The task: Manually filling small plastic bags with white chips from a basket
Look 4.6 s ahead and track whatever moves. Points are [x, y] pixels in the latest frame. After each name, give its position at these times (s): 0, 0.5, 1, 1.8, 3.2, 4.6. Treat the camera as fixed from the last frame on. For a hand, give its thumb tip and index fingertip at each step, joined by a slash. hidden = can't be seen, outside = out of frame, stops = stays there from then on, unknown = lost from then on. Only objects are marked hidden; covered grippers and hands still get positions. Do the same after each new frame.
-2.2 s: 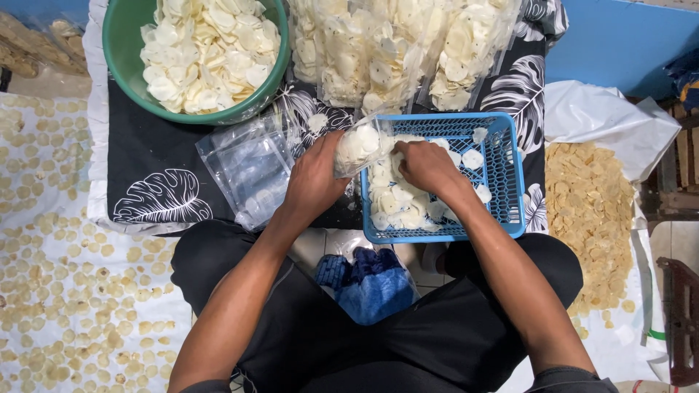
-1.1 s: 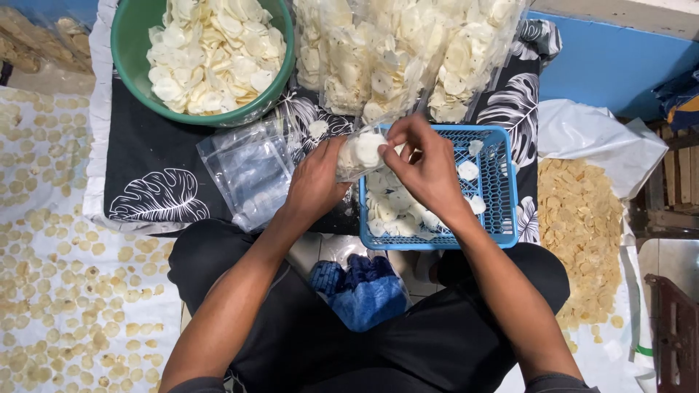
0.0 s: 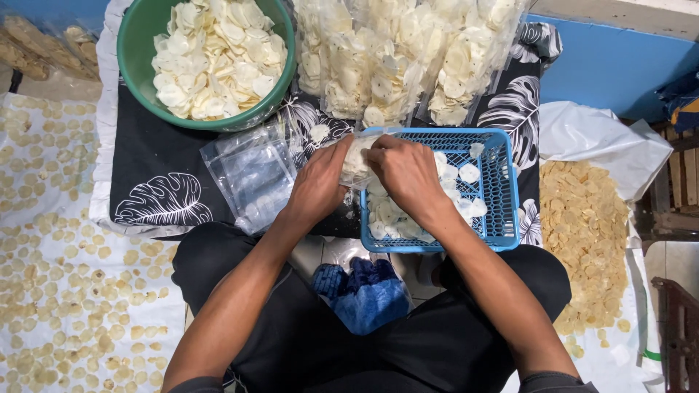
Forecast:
clear plastic bag full of chips: [359, 159] [358, 161] [353, 140] [345, 145] [351, 145] [351, 148]
left hand: [340, 182]/[351, 135] [340, 182]/[359, 134] [343, 164]/[336, 133] [340, 172]/[331, 128] [342, 171]/[338, 135] [343, 172]/[337, 137]
right hand: [372, 159]/[368, 162] [374, 153]/[377, 165] [405, 131]/[388, 128] [358, 163]/[360, 163] [367, 162]/[364, 140] [366, 161]/[368, 144]

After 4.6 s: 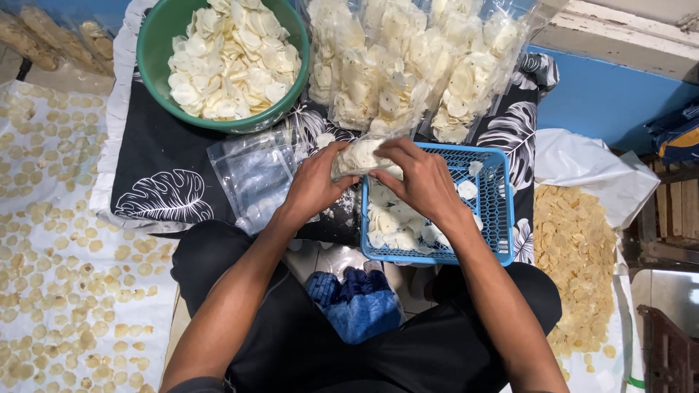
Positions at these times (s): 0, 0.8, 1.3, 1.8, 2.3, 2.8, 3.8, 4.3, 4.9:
clear plastic bag full of chips: [362, 158] [361, 162] [363, 155] [332, 126] [312, 114] [364, 110] [359, 108] [364, 87] [364, 87]
stack of empty clear bags: [257, 177] [257, 177] [257, 177] [257, 177] [257, 177] [257, 177] [257, 177] [276, 192] [274, 190]
left hand: [351, 180]/[348, 147] [352, 185]/[349, 145] [353, 179]/[344, 141] [331, 147]/[305, 115] [308, 123]/[288, 104] [332, 121]/[329, 90] [349, 157]/[322, 94] [279, 155]/[267, 143] [253, 165]/[242, 135]
right hand: [375, 171]/[378, 155] [373, 183]/[369, 170] [375, 168]/[377, 148] [375, 199]/[381, 146] [375, 250]/[374, 223] [383, 180]/[396, 142] [395, 193]/[401, 163] [435, 182]/[444, 157] [444, 176]/[453, 153]

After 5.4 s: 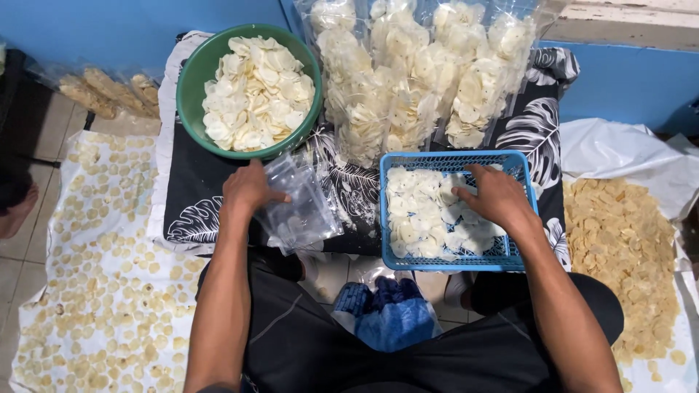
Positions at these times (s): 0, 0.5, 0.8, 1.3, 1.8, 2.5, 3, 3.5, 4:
clear plastic zip bag: [298, 202] [361, 171] [364, 151] [386, 144] [378, 171] [353, 179] [353, 172] [349, 189] [371, 187]
left hand: [286, 197]/[257, 173] [332, 138]/[334, 145] [308, 135]/[304, 145] [349, 163]/[356, 158] [405, 212]/[382, 223] [372, 174]/[358, 187] [364, 155]/[351, 166] [387, 187]/[370, 201] [366, 195]/[353, 205]
right hand: [461, 192]/[469, 171] [417, 178]/[402, 163] [418, 184]/[410, 162] [437, 162]/[437, 153] [383, 244]/[388, 189] [394, 192]/[379, 183] [387, 197]/[382, 183] [383, 215]/[376, 189] [404, 192]/[397, 187]

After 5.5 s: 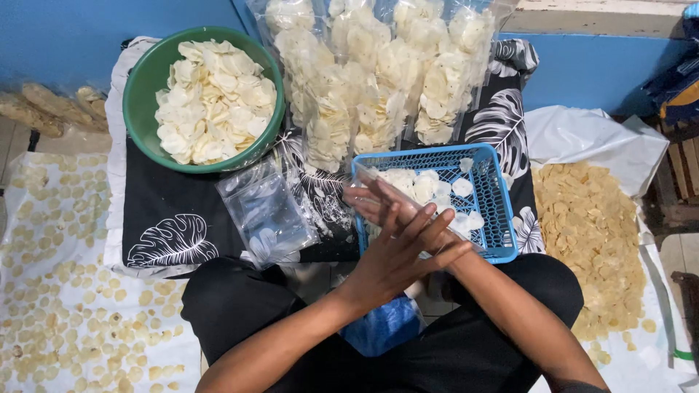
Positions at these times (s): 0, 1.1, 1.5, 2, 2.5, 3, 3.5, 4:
clear plastic zip bag: [393, 202] [353, 191] [357, 186] [359, 189] [359, 187] [366, 190] stops
left hand: [432, 262]/[464, 243] [363, 218]/[350, 165] [363, 214]/[349, 157] [364, 218]/[350, 159] stops
right hand: [366, 180]/[345, 184] [441, 189]/[440, 184] [397, 256]/[381, 202] [433, 194]/[422, 184] [406, 199]/[406, 192] [405, 179]/[405, 157] [424, 160]/[418, 151] [410, 189]/[408, 184]

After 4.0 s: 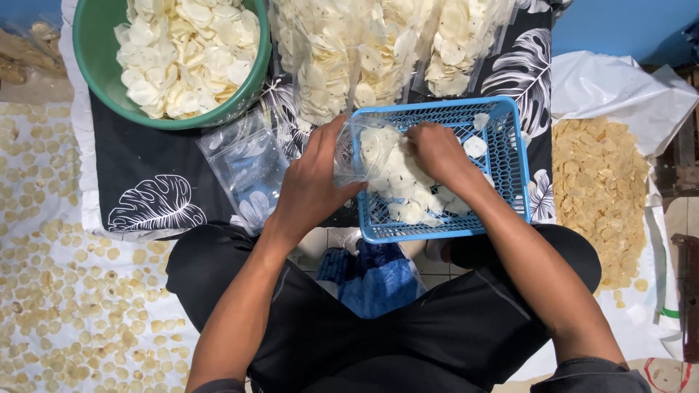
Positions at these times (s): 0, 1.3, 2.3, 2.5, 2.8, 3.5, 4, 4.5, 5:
handful of white chips: hidden [398, 160] [403, 129] [371, 150] hidden hidden hidden hidden hidden
handful of white chips: hidden hidden hidden hidden hidden [410, 122] [413, 138] [410, 118] hidden
right hand: [410, 146]/[408, 141] [402, 182]/[397, 156] [410, 127]/[419, 107] [393, 138]/[385, 122] [417, 117]/[409, 107] [413, 129]/[416, 124] [414, 138]/[418, 138] [423, 127]/[426, 127] [415, 135]/[415, 128]

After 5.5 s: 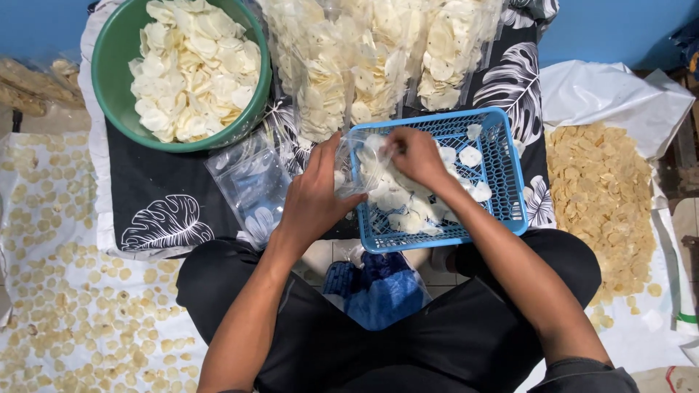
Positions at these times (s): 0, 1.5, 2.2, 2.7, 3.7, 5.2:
clear plastic zip bag: [360, 164] [362, 164] [361, 164] [365, 164] [313, 144] [347, 159]
handful of white chips: hidden [411, 164] [391, 154] hidden hidden hidden
left hand: [361, 200]/[340, 133] [361, 200]/[343, 133] [359, 200]/[341, 134] [361, 201]/[343, 134] [334, 169]/[278, 127] [352, 192]/[325, 132]
right hand: [390, 152]/[388, 146] [415, 166]/[418, 161] [405, 147]/[403, 143] [403, 129]/[392, 128] [379, 134]/[382, 124] [362, 133]/[350, 129]

